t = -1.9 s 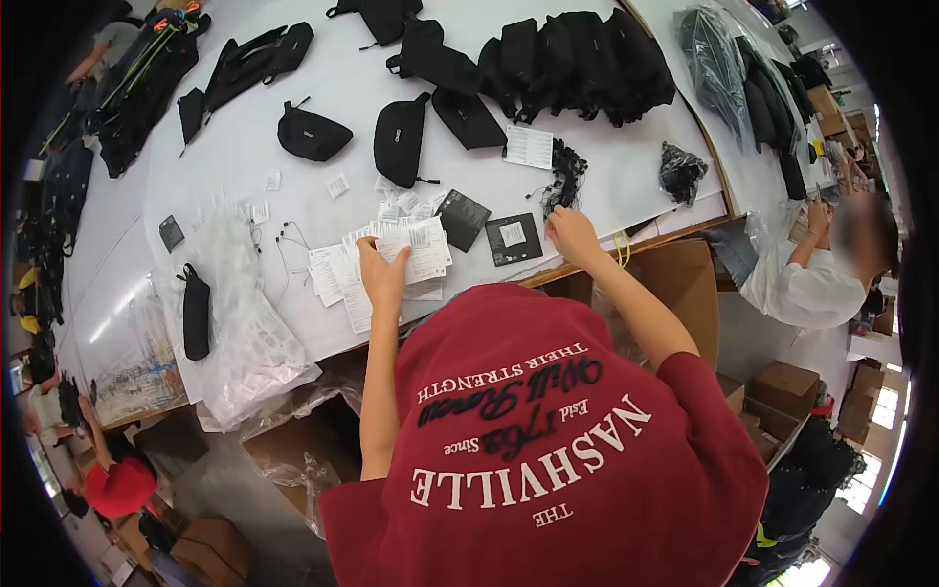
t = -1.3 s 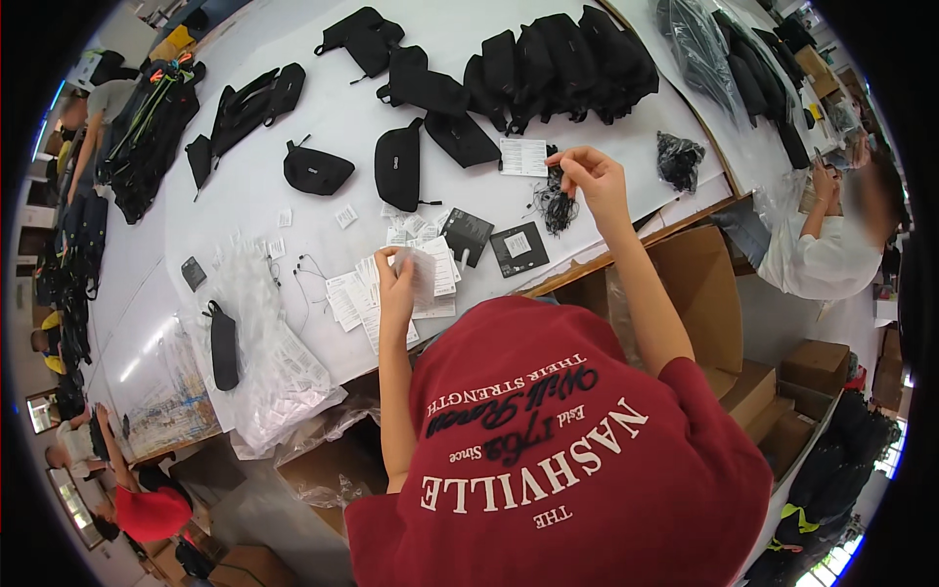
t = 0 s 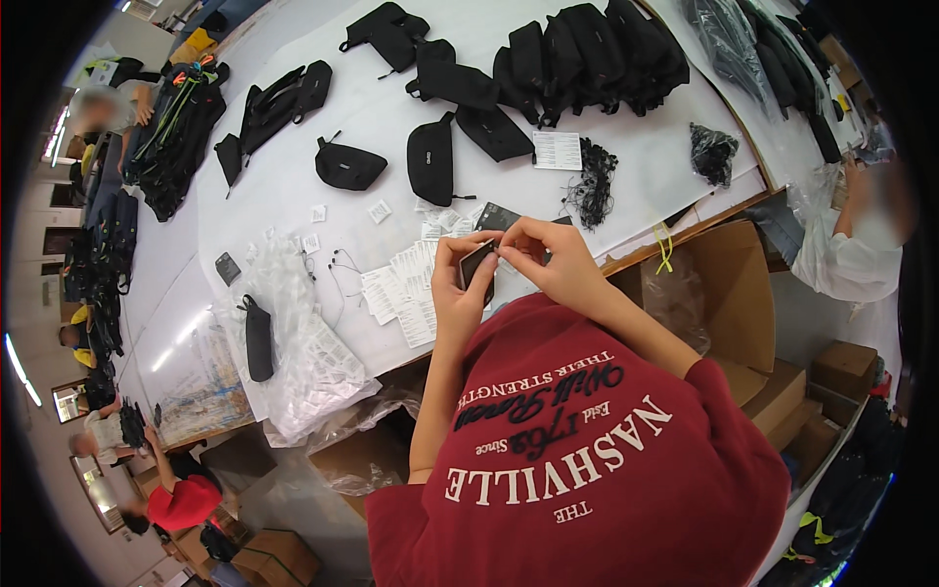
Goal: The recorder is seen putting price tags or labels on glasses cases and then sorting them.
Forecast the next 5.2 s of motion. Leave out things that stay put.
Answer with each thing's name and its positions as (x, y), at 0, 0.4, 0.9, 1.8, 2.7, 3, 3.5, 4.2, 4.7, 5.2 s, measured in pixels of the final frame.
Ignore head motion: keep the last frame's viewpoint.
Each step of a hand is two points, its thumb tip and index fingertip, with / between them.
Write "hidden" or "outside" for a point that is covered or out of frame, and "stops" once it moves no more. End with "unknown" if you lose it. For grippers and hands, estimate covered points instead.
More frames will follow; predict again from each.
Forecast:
black zippered glasses case: (455, 85) (455, 85) (455, 85) (455, 85) (495, 151) (507, 155) (539, 173) (556, 187) (575, 190) (573, 189)
black and white hang tag set: (475, 266) (480, 266) (500, 289) (553, 185) (580, 167) (572, 194) (571, 211) (567, 240) (604, 245) hidden
thin black tag string: (497, 248) (496, 245) (502, 255) (557, 177) (581, 159) (570, 183) (547, 212) (549, 230) (591, 227) (587, 228)
left hand: (492, 255)/(477, 249) (494, 258)/(481, 258) (494, 258)/(495, 261) (484, 87)/(475, 85) (522, 214)/(534, 185) (540, 206)/(542, 188) (539, 222)/(535, 217) (514, 223)/(515, 221) (588, 236)/(585, 239) (582, 233)/(579, 238)
right hand: (507, 254)/(512, 252) (505, 252)/(510, 248) (513, 265)/(517, 259) (566, 184)/(566, 193) (590, 162)/(589, 169) (582, 191)/(582, 197) (564, 214)/(559, 212) (575, 223)/(572, 223) (592, 214)/(587, 210) (588, 215)/(583, 210)

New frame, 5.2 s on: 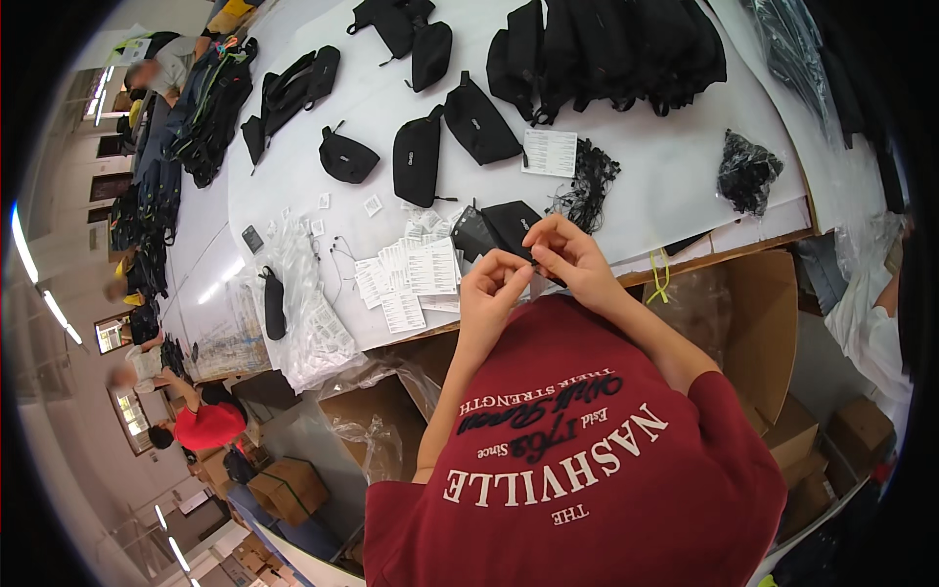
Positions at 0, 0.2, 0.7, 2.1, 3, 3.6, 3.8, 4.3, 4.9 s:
black zippered glasses case: (511, 226) (513, 225) (512, 226) (565, 273) (560, 262) (560, 282) (590, 289) (573, 254) (579, 270)
black and white hang tag set: hidden hidden hidden hidden hidden hidden hidden (623, 282) (684, 259)
left hand: (527, 268)/(525, 272) (532, 268)/(529, 272) (533, 270)/(528, 278) (536, 280)/(536, 267) (546, 282)/(553, 259) (546, 300)/(559, 286) (558, 299)/(567, 288) (544, 261)/(540, 255) (553, 288)/(539, 280)
right hand: (533, 251)/(531, 244) (536, 255)/(533, 245) (537, 257)/(536, 244) (552, 264)/(556, 240) (579, 253)/(570, 243) (568, 270)/(563, 261) (603, 264)/(593, 255) (620, 294)/(616, 274) (669, 277)/(660, 241)

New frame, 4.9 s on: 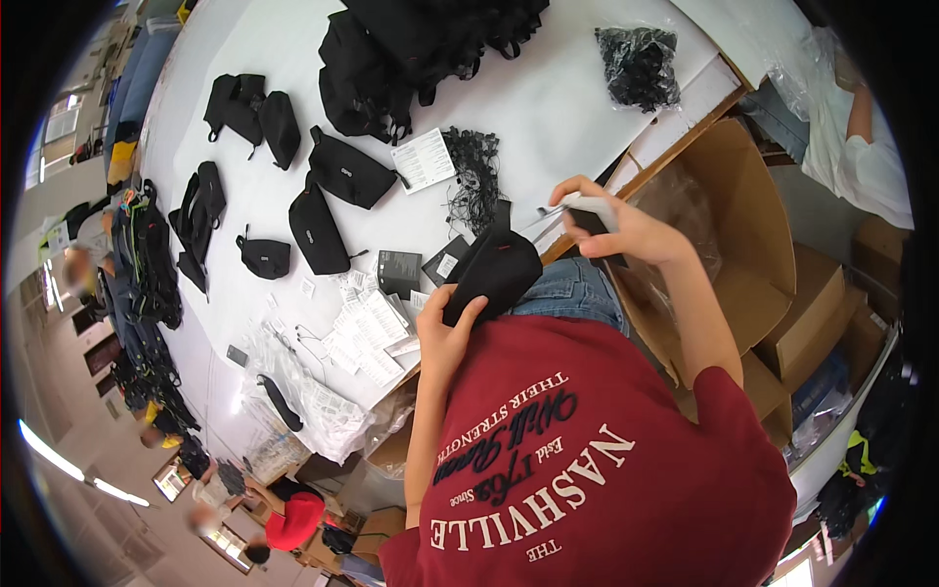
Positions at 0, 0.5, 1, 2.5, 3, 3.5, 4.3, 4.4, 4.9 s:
black zippered glasses case: (494, 273) (518, 279) (524, 295) (497, 299) (520, 296) (460, 288) (395, 316) (425, 318) (433, 327)
black and white hang tag set: (590, 217) (649, 162) (556, 159) hidden hidden hidden hidden hidden hidden
small white sachet: (446, 266) (446, 266) (446, 266) hidden (446, 264) (404, 302) hidden hidden hidden
left hand: (480, 300)/(466, 297) (502, 311)/(485, 307) (511, 326)/(495, 322) (482, 313)/(471, 303) (462, 268)/(436, 256) (421, 291)/(398, 277) (399, 327)/(378, 295) (444, 326)/(426, 286) (449, 329)/(434, 288)
right hand: (577, 250)/(556, 210) (660, 151)/(637, 144) (567, 154)/(557, 171) (512, 314)/(519, 297) (556, 292)/(566, 272) (515, 290)/(513, 280) (446, 274)/(445, 284) (421, 274)/(413, 274) (444, 261)/(431, 249)

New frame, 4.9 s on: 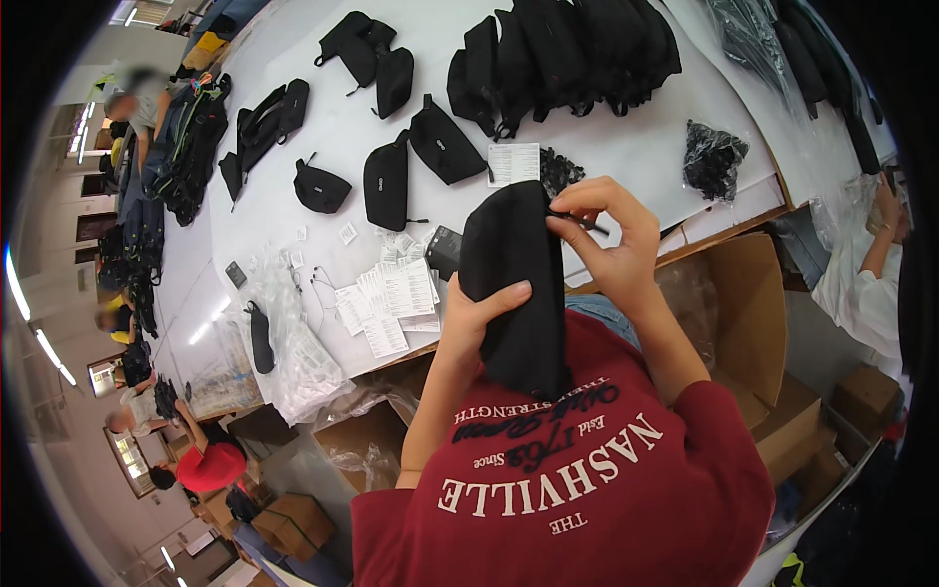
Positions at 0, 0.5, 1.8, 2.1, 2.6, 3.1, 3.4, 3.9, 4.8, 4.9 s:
black zippered glasses case: (516, 279) (452, 261) (535, 36) (586, 17) hidden hidden hidden hidden hidden hidden
black and white hang tag set: hidden hidden (409, 282) (409, 282) (412, 290) (409, 286) (407, 287) (397, 285) (478, 271) (478, 272)
thin black tag string: hidden hidden hidden hidden (522, 215) (509, 207) (525, 201) (524, 200) (489, 242) (490, 242)
left hand: (529, 286)/(520, 252) (436, 239)/(451, 255) (431, 284)/(429, 267) (430, 297)/(388, 277) (431, 307)/(403, 288) (407, 298)/(406, 302) (408, 296)/(399, 281) (404, 287)/(394, 276) (487, 268)/(479, 240) (489, 268)/(481, 240)
right hand: (556, 222)/(558, 203) (519, 360)/(520, 348) (581, 56)/(581, 31) (596, 35)/(594, 12) (530, 227)/(533, 224) (516, 229)/(518, 226) (527, 185)/(528, 183) (523, 189)/(527, 192) (496, 249)/(502, 240) (495, 250)/(503, 241)

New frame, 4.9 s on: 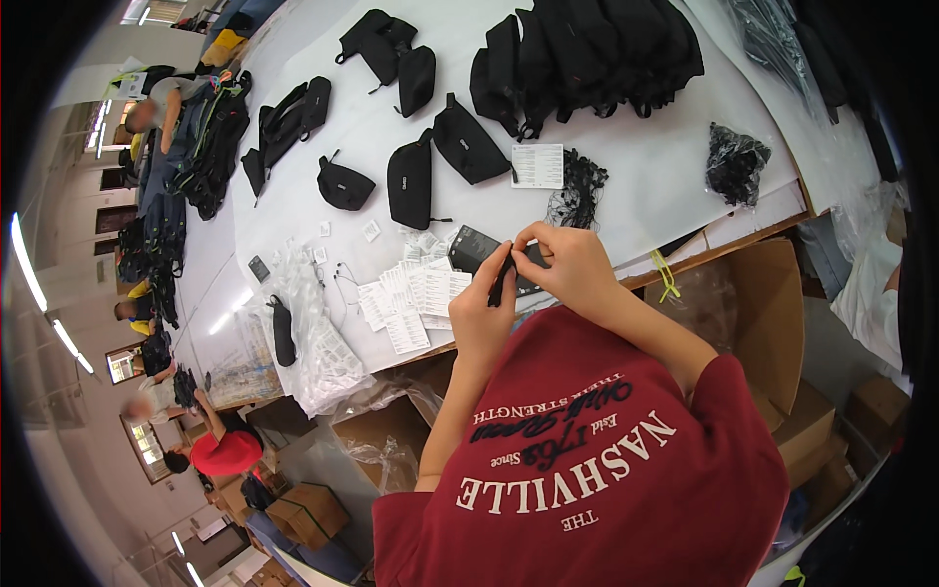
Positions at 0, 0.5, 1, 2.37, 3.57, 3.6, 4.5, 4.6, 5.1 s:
black zippered glasses case: (409, 183) (409, 183) (409, 183) (407, 184) (438, 229) (438, 229) (452, 243) stops
black and white hang tag set: (500, 279) (506, 270) (498, 292) (505, 223) (459, 272) (459, 272) (485, 270) (482, 271) (501, 291)
thin black tag string: (512, 247) (508, 239) (499, 249) (513, 221) (475, 273) (475, 270) (499, 270) stops
left hand: (511, 271)/(504, 245) (512, 266)/(500, 240) (504, 273)/(492, 247) (432, 155)/(420, 145) (468, 277)/(469, 275) (466, 275)/(468, 273) (491, 279)/(494, 280) stops
right hand: (517, 255)/(525, 245) (518, 246)/(523, 239) (509, 257)/(514, 248) (521, 226)/(521, 232) (492, 282)/(491, 276) (495, 279)/(494, 273) (506, 262)/(512, 269) (504, 262)/(511, 272) (499, 265)/(503, 275)

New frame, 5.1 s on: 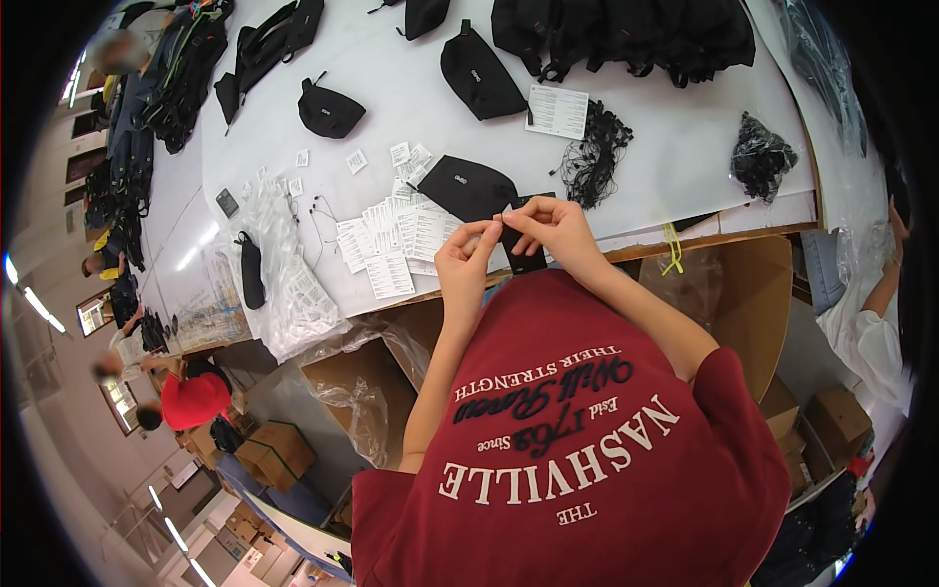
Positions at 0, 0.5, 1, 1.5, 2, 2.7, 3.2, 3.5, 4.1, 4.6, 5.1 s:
black zippered glasses case: (467, 189) (467, 187) (467, 196) (489, 194) (509, 238) (526, 295) (544, 296) (526, 279) (524, 293) (526, 285) (548, 256)
black and white hang tag set: (524, 252) (515, 228) (536, 250) (536, 250) (536, 250) (536, 250) (536, 250) (622, 268) (664, 158) (569, 153) (545, 233)
left hand: (493, 228)/(496, 227) (496, 226)/(501, 224) (533, 247)/(534, 253) (513, 242)/(498, 213) (495, 257)/(502, 244) (502, 303)/(511, 293) (511, 317)/(513, 303) (503, 304)/(491, 292) (506, 316)/(500, 303) (510, 313)/(501, 304) (530, 271)/(527, 252)
right hand: (510, 215)/(510, 226) (513, 215)/(512, 219) (501, 196)/(520, 184) (512, 184)/(517, 180) (546, 244)/(550, 237) (563, 301)/(565, 290) (586, 240)/(570, 227) (602, 264)/(596, 256) (658, 156)/(657, 182) (563, 140)/(562, 170) (546, 229)/(575, 219)

